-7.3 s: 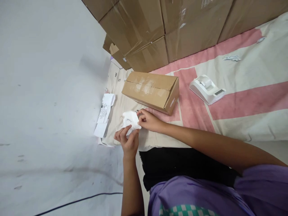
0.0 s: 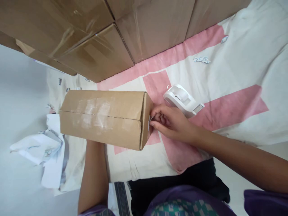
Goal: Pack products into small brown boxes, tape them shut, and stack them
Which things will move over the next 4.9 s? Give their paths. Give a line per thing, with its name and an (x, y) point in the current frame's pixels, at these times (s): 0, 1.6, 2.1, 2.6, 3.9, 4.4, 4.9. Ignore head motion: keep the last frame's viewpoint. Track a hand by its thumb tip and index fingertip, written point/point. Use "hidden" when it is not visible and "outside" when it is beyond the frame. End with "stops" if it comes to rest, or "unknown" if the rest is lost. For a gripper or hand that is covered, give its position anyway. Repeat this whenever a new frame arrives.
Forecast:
small brown box with tape patches: (106, 119) (106, 118) (104, 118) hidden outside outside outside
right hand: (152, 122)/(154, 118) (154, 119)/(154, 118) (153, 120)/(154, 120) (151, 145)/(156, 87) outside (283, 15)/outside outside

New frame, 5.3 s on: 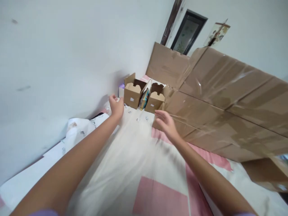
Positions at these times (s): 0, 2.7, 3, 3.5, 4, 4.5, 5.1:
small brown box with tabbed flaps: (134, 92) (196, 194) (172, 180) (201, 180) (195, 196) (193, 194) (183, 177)
purple tissue pack: (122, 91) hidden hidden (219, 152) (221, 181) (217, 186) (248, 171)
right hand: (159, 118)/(159, 112) outside/(261, 211) outside/(214, 205) outside/(284, 214) outside outside outside

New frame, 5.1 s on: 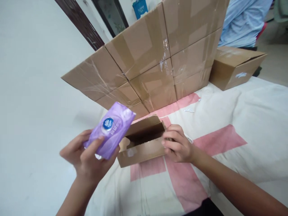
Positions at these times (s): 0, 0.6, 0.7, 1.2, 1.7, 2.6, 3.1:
small brown box with tabbed flaps: (142, 143) (157, 146) (160, 147) (160, 147) (156, 145) (149, 145) (143, 140)
purple tissue pack: (110, 130) (119, 142) (120, 135) (110, 132) (135, 140) (136, 147) (126, 140)
left hand: (118, 142)/(109, 140) (143, 162)/(146, 166) (136, 168)/(123, 175) (130, 161)/(83, 159) (127, 176)/(130, 178) (127, 172)/(126, 173) (116, 152)/(112, 147)
right hand: (166, 145)/(163, 149) (113, 146)/(118, 132) (116, 137)/(120, 126) (98, 169)/(110, 98) (143, 149)/(120, 129) (139, 151)/(131, 149) (158, 140)/(156, 137)

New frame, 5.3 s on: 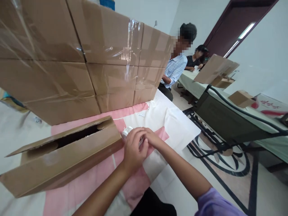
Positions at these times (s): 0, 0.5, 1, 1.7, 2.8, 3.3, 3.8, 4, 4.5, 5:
small brown box with tabbed flaps: (65, 156) (65, 156) (65, 156) (65, 156) (65, 156) (65, 156) (77, 146) (83, 141) (85, 141) (85, 139)
strip of clear tape: hidden hidden (142, 137) (141, 141) (148, 146) (125, 140) (80, 134) (81, 134) (87, 133) (88, 135)
left hand: (145, 140)/(146, 133) (140, 140)/(134, 125) (141, 140)/(133, 126) (141, 139)/(133, 126) (146, 142)/(149, 142) (118, 134)/(121, 138) (67, 120)/(63, 122) (73, 125)/(70, 129) (83, 129)/(80, 133) (86, 132)/(87, 127)
right hand: (138, 133)/(138, 138) (134, 135)/(141, 138) (142, 138)/(151, 143) (140, 140)/(151, 145) (146, 150)/(145, 151) (135, 135)/(137, 120) (109, 129)/(96, 127) (108, 136)/(99, 126) stops

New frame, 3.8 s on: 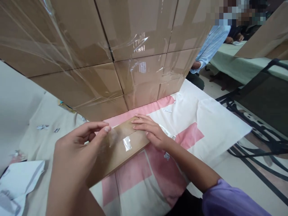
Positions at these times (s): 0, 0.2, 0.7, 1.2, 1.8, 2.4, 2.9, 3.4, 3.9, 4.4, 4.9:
small brown box with tabbed flaps: (119, 149) (123, 144) (124, 142) (124, 141) (123, 139) (121, 139) (120, 140) (113, 141) (110, 140) (111, 145) (109, 145)
strip of clear tape: (122, 139) (121, 139) (127, 138) (127, 138) (126, 139) (125, 134) (118, 136) stops
left hand: (109, 127)/(106, 127) (115, 131)/(112, 134) (124, 136)/(121, 139) (125, 136)/(125, 130) (125, 133)/(113, 118) (130, 137)/(122, 124) (114, 129)/(120, 128) (111, 125)/(116, 125) (106, 125)/(112, 125) (108, 127)/(114, 128) (106, 128)/(114, 129)
right hand: (146, 133)/(133, 130) (145, 140)/(135, 130) (144, 139)/(134, 131) (144, 138)/(134, 129) (144, 137)/(134, 128) (144, 137)/(134, 128) (139, 142)/(133, 126) (147, 124)/(142, 112) (155, 130)/(153, 131) (164, 155)/(165, 154) (160, 154)/(163, 151)

